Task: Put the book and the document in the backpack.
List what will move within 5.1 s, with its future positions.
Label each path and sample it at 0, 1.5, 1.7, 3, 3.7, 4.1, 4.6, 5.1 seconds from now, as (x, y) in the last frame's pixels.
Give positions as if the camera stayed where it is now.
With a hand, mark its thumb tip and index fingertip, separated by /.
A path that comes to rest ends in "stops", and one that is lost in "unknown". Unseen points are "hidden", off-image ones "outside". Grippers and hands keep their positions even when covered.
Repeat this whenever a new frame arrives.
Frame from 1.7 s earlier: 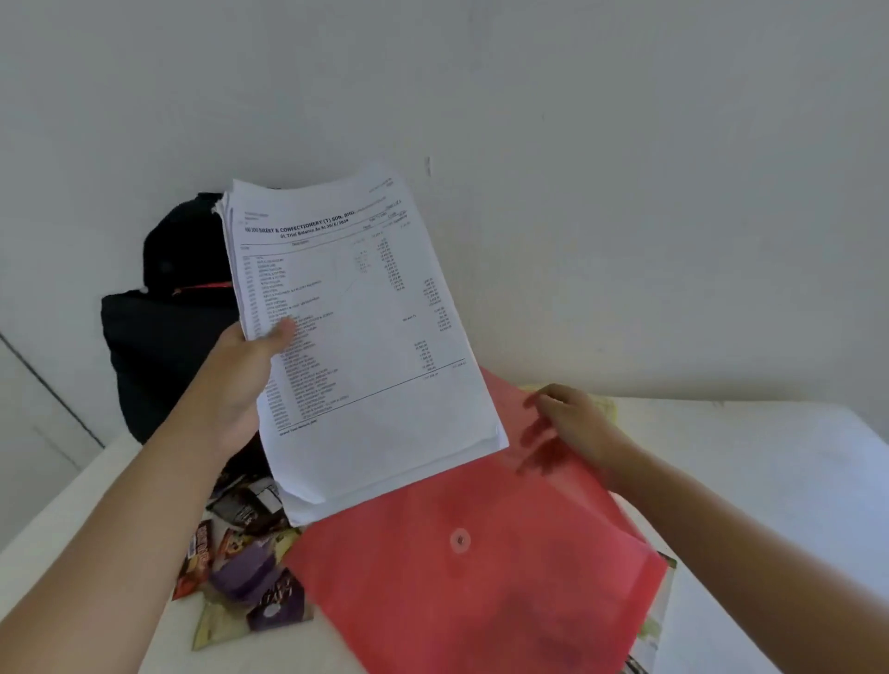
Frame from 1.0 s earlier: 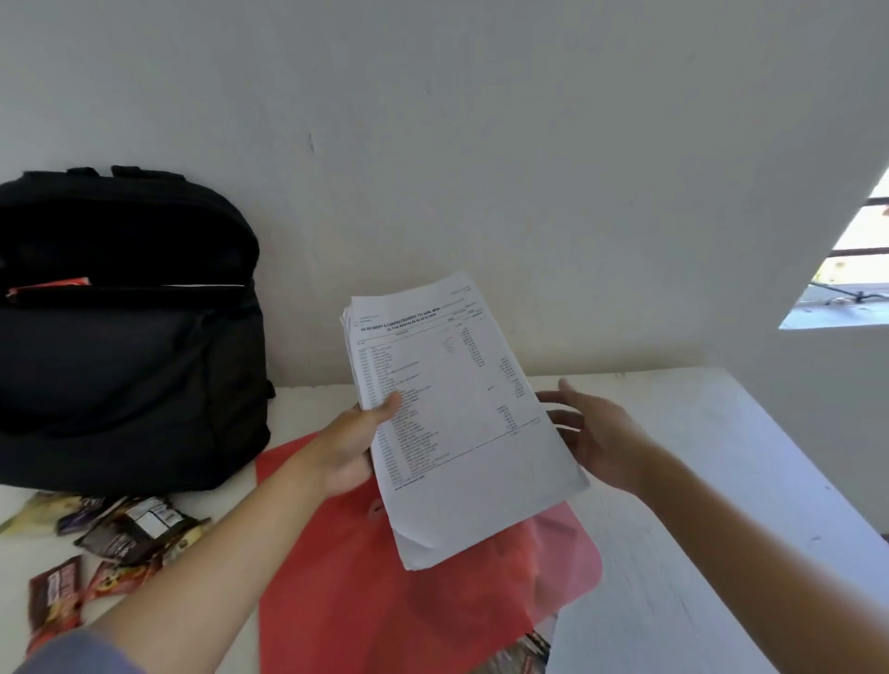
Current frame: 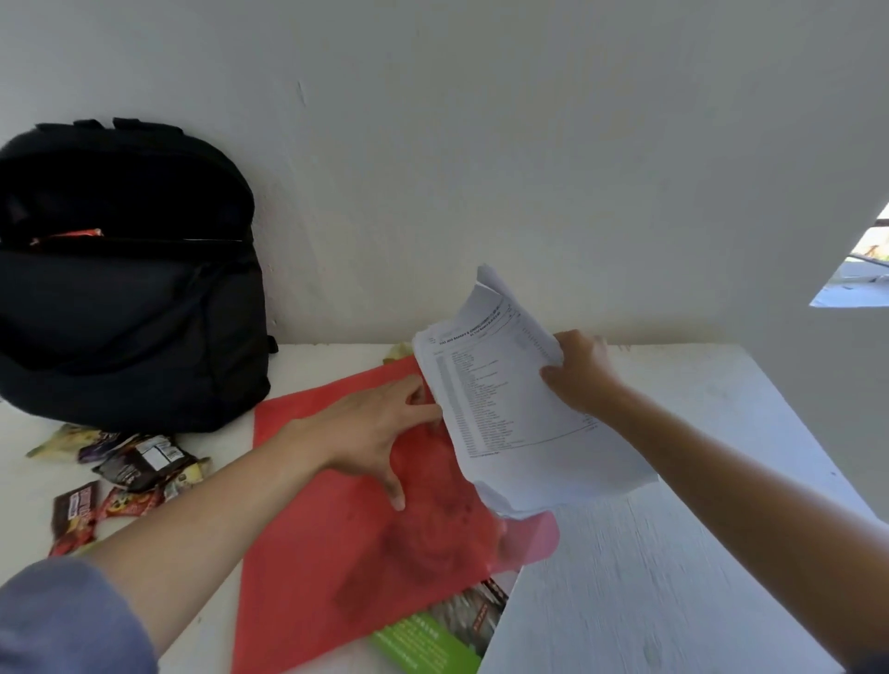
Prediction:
stack of printed papers: (521, 410) (542, 423) (530, 423) (488, 394) (409, 326) (392, 296) (362, 247) (296, 263)
red plastic envelope folder: (375, 521) (397, 492) (399, 484) (385, 435) (392, 352) (388, 313) (359, 255) (269, 257)
left hand: (410, 508)/(439, 431) (446, 467)/(434, 401) (447, 468)/(463, 401) (404, 279)/(407, 276) (381, 170)/(378, 184) (368, 122)/(372, 132) (281, 25)/(313, 36) (140, 38)/(176, 74)
right hand: (559, 367)/(550, 371) (540, 377)/(543, 358) (532, 368)/(523, 360) (503, 362)/(507, 335) (487, 238)/(506, 265) (466, 209)/(466, 229) (408, 121)/(407, 144) (280, 172)/(269, 191)

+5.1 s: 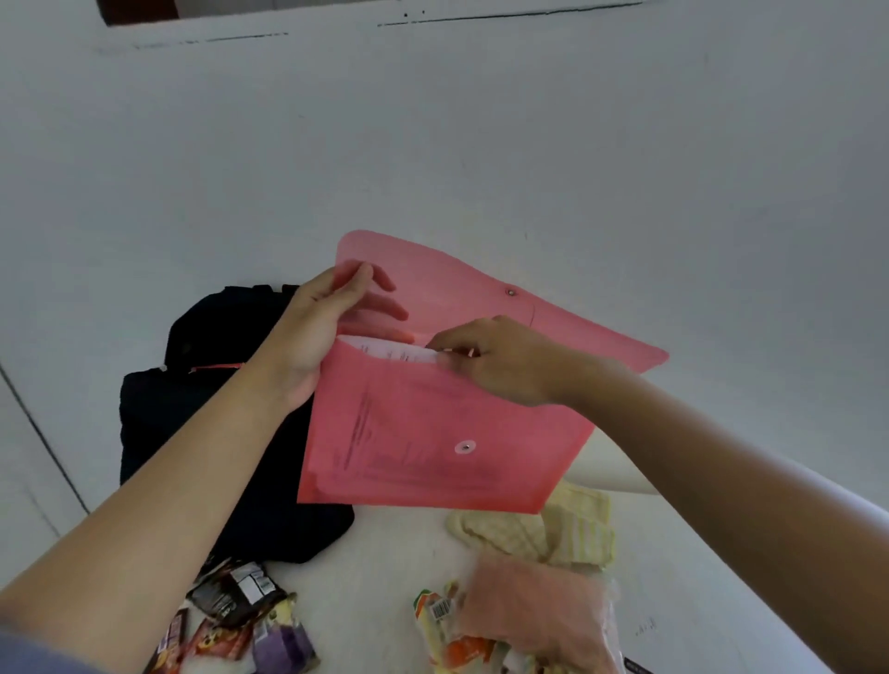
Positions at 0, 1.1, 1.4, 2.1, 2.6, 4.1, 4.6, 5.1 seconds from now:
stack of printed papers: (442, 420) (445, 476) (448, 493) (443, 497) (442, 493) (473, 371) (487, 357) (480, 346)
red plastic envelope folder: (444, 424) (450, 456) (454, 473) (444, 476) (447, 474) (467, 348) (475, 340) (469, 325)
left hand: (373, 267)/(389, 288) (371, 390)/(394, 377) (349, 421)/(404, 404) (409, 458)/(414, 433) (452, 461)/(446, 440) (433, 352)/(441, 332) (439, 347)/(449, 326) (436, 332)/(444, 313)
right hand: (442, 349)/(425, 359) (492, 402)/(463, 404) (483, 409)/(455, 412) (525, 368)/(511, 393) (490, 442)/(457, 414) (467, 322)/(484, 347) (446, 350)/(461, 378) (454, 362)/(458, 384)

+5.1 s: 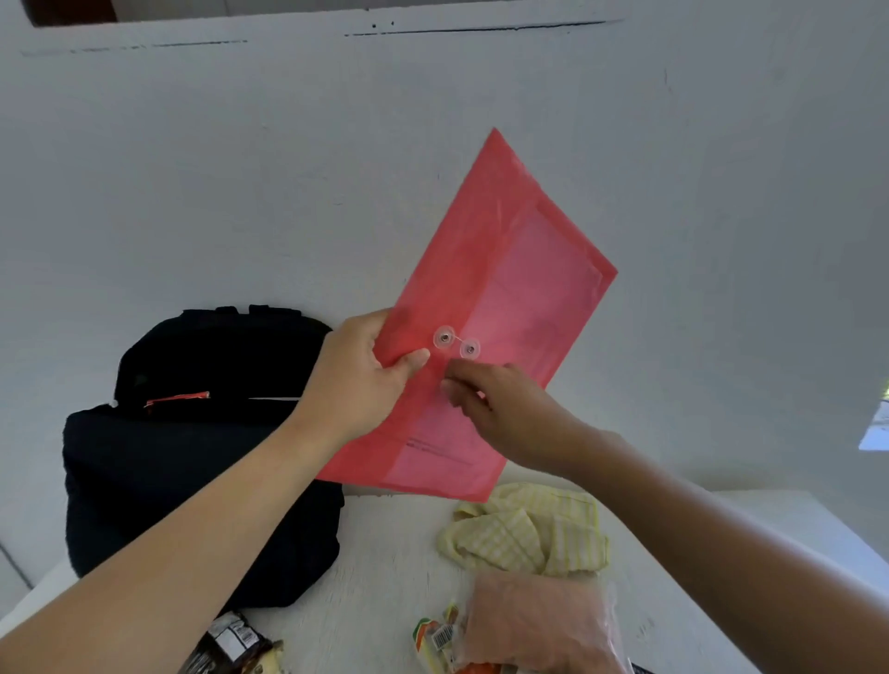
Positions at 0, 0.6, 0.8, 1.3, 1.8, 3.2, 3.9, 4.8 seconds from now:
stack of printed papers: (475, 361) (470, 367) (470, 404) (470, 374) (460, 407) (427, 511) (412, 406) (370, 335)
red plastic envelope folder: (463, 341) (453, 349) (461, 383) (453, 356) (453, 382) (432, 488) (434, 396) (396, 331)
left hand: (428, 350)/(437, 330) (418, 355)/(421, 329) (424, 375)/(437, 351) (422, 357)/(425, 328) (426, 365)/(435, 333) (432, 440)/(388, 423) (297, 367)/(281, 351) (285, 309)/(304, 292)
right hand: (448, 379)/(453, 402) (457, 381)/(458, 399) (442, 361)/(449, 383) (459, 381)/(464, 390) (485, 356)/(479, 365) (450, 414)/(445, 385) (510, 362)/(521, 362) (471, 391)/(458, 378)

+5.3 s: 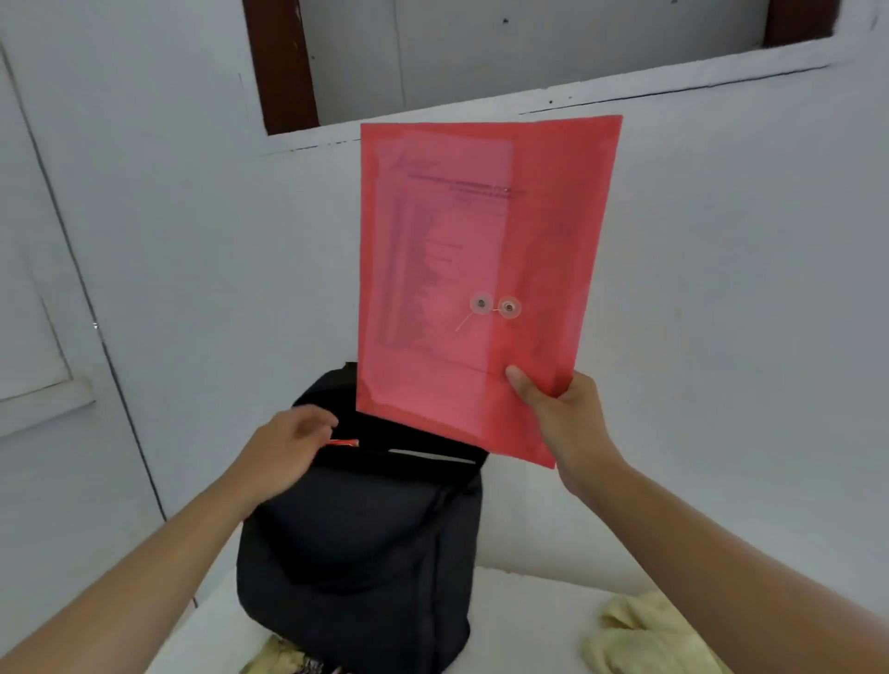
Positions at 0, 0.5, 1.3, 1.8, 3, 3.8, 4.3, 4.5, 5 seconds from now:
stack of printed papers: (456, 285) (385, 312) (374, 332) (334, 346) (317, 372) (331, 385) (332, 399) (322, 403) (360, 415)
red plastic envelope folder: (476, 285) (404, 310) (392, 323) (354, 334) (331, 359) (345, 381) (345, 393) (335, 394) (376, 406)
black backpack: (361, 528) (361, 528) (350, 508) (348, 523) (331, 527) (329, 525) (333, 519) stops
left hand: (326, 429)/(341, 427) (353, 435)/(352, 418) (391, 477)/(393, 446) (391, 489)/(409, 445) (372, 505)/(366, 481) (368, 499)/(381, 471) (366, 486)/(369, 477) (367, 492)/(369, 477) (357, 491)/(334, 492)
right hand: (510, 363)/(522, 360) (451, 368)/(452, 375) (450, 369)/(451, 395) (421, 378)/(422, 384) (413, 383)/(409, 391) (388, 443)/(406, 433) (382, 447)/(408, 428) (384, 406)/(389, 412) (415, 426)/(443, 419)

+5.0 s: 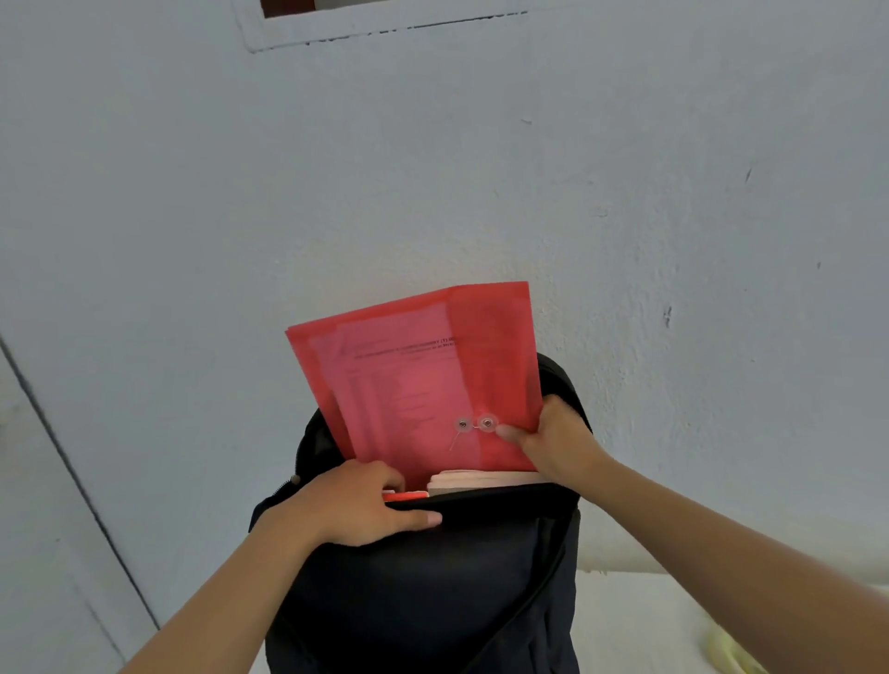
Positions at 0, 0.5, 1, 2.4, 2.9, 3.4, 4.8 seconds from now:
stack of printed papers: (414, 414) (419, 426) (431, 430) (427, 432) (420, 441) (434, 441) (401, 456)
red plastic envelope folder: (433, 400) (439, 413) (449, 416) (452, 422) (444, 430) (453, 432) (424, 451)
black backpack: (424, 553) (421, 545) (423, 540) (425, 548) (420, 557) (414, 554) (402, 607)
left hand: (443, 517)/(398, 517) (385, 492)/(373, 491) (368, 458)/(338, 442) (371, 431)/(376, 414) (358, 449)/(353, 430) (365, 394)/(355, 381) (476, 556)/(455, 522)
right hand: (495, 421)/(519, 409) (500, 409)/(508, 408) (517, 436)/(545, 456) (457, 533)/(455, 495) (455, 545)/(467, 520) (506, 477)/(538, 444) (507, 462)/(515, 440)

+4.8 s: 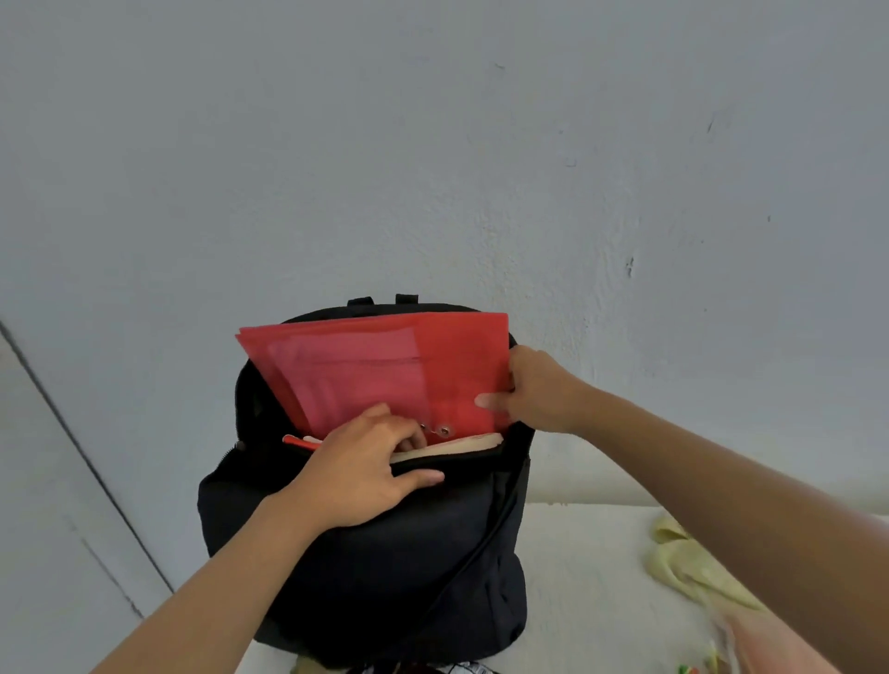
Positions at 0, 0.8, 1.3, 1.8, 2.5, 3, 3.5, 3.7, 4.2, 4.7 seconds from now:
stack of printed papers: (375, 389) (372, 396) (368, 415) (360, 434) (366, 453) (356, 419) (356, 419) (356, 419) (356, 410) (337, 397)
red plastic envelope folder: (396, 382) (393, 390) (390, 405) (386, 422) (390, 448) (383, 417) (383, 417) (383, 417) (378, 410) (361, 395)
black backpack: (375, 514) (376, 517) (369, 517) (361, 552) (368, 589) (358, 556) (363, 563) (355, 569) (345, 539) (345, 539)
red-edged calculator: (306, 443) (306, 443) (306, 443) (306, 443) (307, 549) (310, 501) (306, 537) (298, 543) (285, 499) (285, 499)
left hand: (443, 477)/(426, 450) (416, 470)/(410, 448) (339, 489)/(327, 483) (320, 497)/(335, 441) (336, 562)/(337, 459) (331, 517)/(311, 506) (326, 530)/(332, 536) (322, 532)/(330, 539) (300, 431)/(294, 407) (293, 421)/(269, 440)
right hand: (475, 399)/(483, 380) (472, 397)/(471, 377) (472, 390)/(518, 450) (406, 456)/(415, 428) (418, 529)/(430, 539) (403, 494)/(377, 455) (373, 468)/(363, 468) (326, 514)/(352, 507) (337, 515)/(340, 503) (339, 448)/(315, 451)

